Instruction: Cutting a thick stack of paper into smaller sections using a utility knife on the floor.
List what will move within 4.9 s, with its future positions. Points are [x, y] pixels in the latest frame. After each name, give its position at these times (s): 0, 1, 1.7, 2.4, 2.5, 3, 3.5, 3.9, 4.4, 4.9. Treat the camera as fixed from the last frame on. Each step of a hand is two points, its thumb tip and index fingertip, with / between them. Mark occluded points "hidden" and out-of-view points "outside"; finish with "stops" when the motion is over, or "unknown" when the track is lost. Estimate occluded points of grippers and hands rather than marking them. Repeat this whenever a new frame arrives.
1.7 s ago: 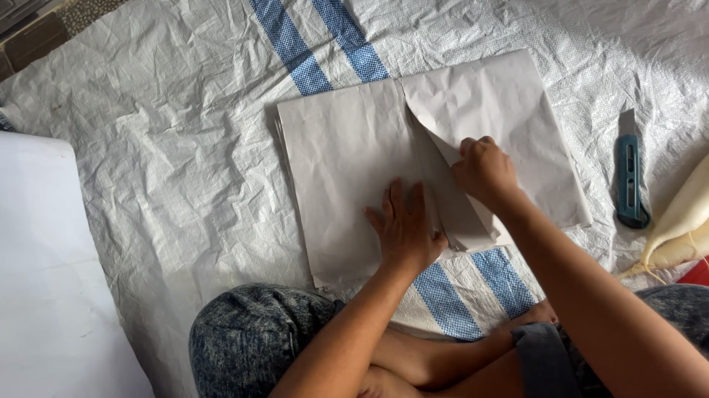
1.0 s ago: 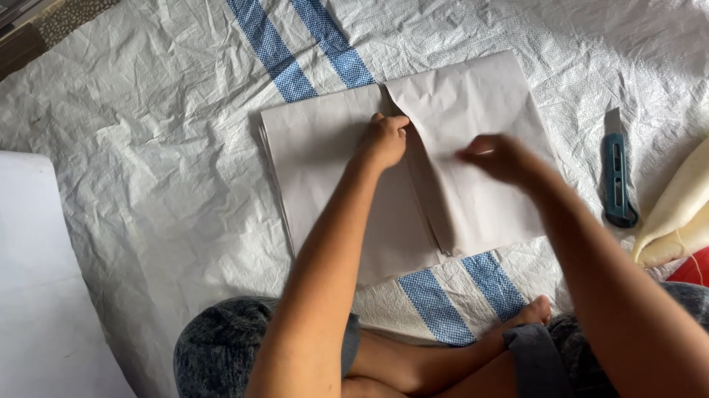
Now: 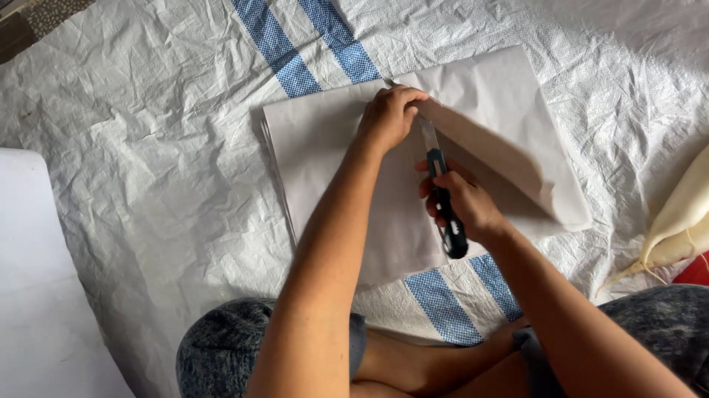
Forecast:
teal utility knife: [442, 190] [444, 173] [448, 171] [451, 179] [449, 180] [445, 181] [445, 183] [440, 181] [441, 183] [445, 187]
left hand: [413, 109]/[424, 100] [390, 117]/[401, 107] [374, 97]/[367, 98] [393, 106]/[383, 97] [393, 105]/[391, 101] [405, 116]/[391, 96] [412, 120]/[392, 96] stops
right hand: [437, 177]/[419, 167] [436, 155]/[427, 155] [443, 152]/[425, 143] [454, 165]/[424, 142] [452, 166]/[421, 139] [447, 167]/[418, 140] [441, 166]/[420, 143] [430, 155]/[431, 168] [427, 161]/[430, 168] [438, 176]/[433, 173]

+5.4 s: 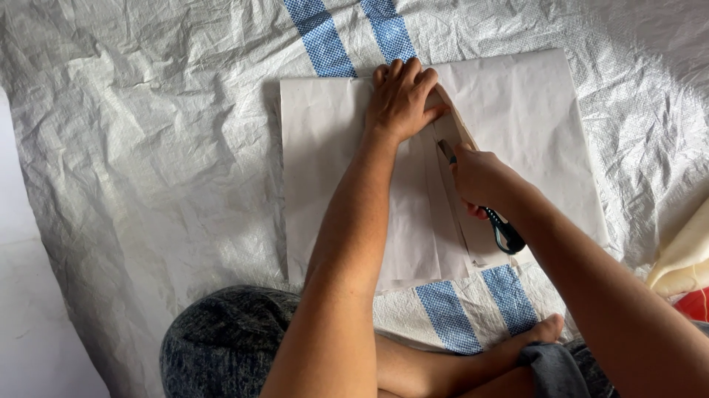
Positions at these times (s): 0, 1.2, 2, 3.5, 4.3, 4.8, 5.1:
teal utility knife: [481, 196] [471, 200] [465, 208] [465, 204] [479, 242] [613, 172] [612, 170]
left hand: [443, 111]/[428, 82] [439, 110]/[428, 82] [442, 109]/[427, 81] [438, 110]/[425, 82] [440, 111]/[427, 82] [438, 83]/[416, 75] [408, 79]/[375, 82]
right hand: [464, 177]/[458, 176] [464, 169]/[460, 176] [470, 197]/[456, 185] [469, 194]/[457, 181] [471, 236]/[469, 224] [597, 144]/[597, 149] [522, 139]/[550, 102]

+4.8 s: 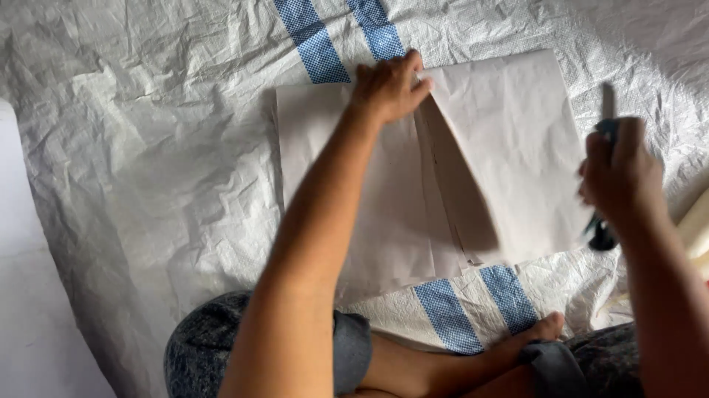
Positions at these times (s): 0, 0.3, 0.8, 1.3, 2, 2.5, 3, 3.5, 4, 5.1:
stack of off-white paper: [361, 185] [367, 183] [380, 198] [368, 194] [379, 215] [339, 160] [349, 171] stops
stack of off-white paper: [507, 158] [507, 158] [507, 158] [507, 158] [507, 158] [481, 152] [491, 158] [490, 160] [503, 157] [503, 157]
left hand: [431, 86]/[410, 79] [403, 83]/[370, 87] [382, 97]/[363, 101] [297, 140]/[307, 147] [326, 222]/[312, 215] [292, 145]/[287, 146] [293, 155]/[283, 165] [293, 153]/[285, 160] [297, 158]/[288, 170] [316, 230]/[292, 224]
right hand: [588, 141]/[589, 145] [516, 139]/[542, 102] [436, 147]/[435, 115] [436, 147]/[435, 115] [435, 147]/[434, 112] [522, 120]/[559, 121] [535, 139]/[540, 141] [537, 137]/[545, 141] [433, 154]/[452, 123] [443, 161]/[460, 129]

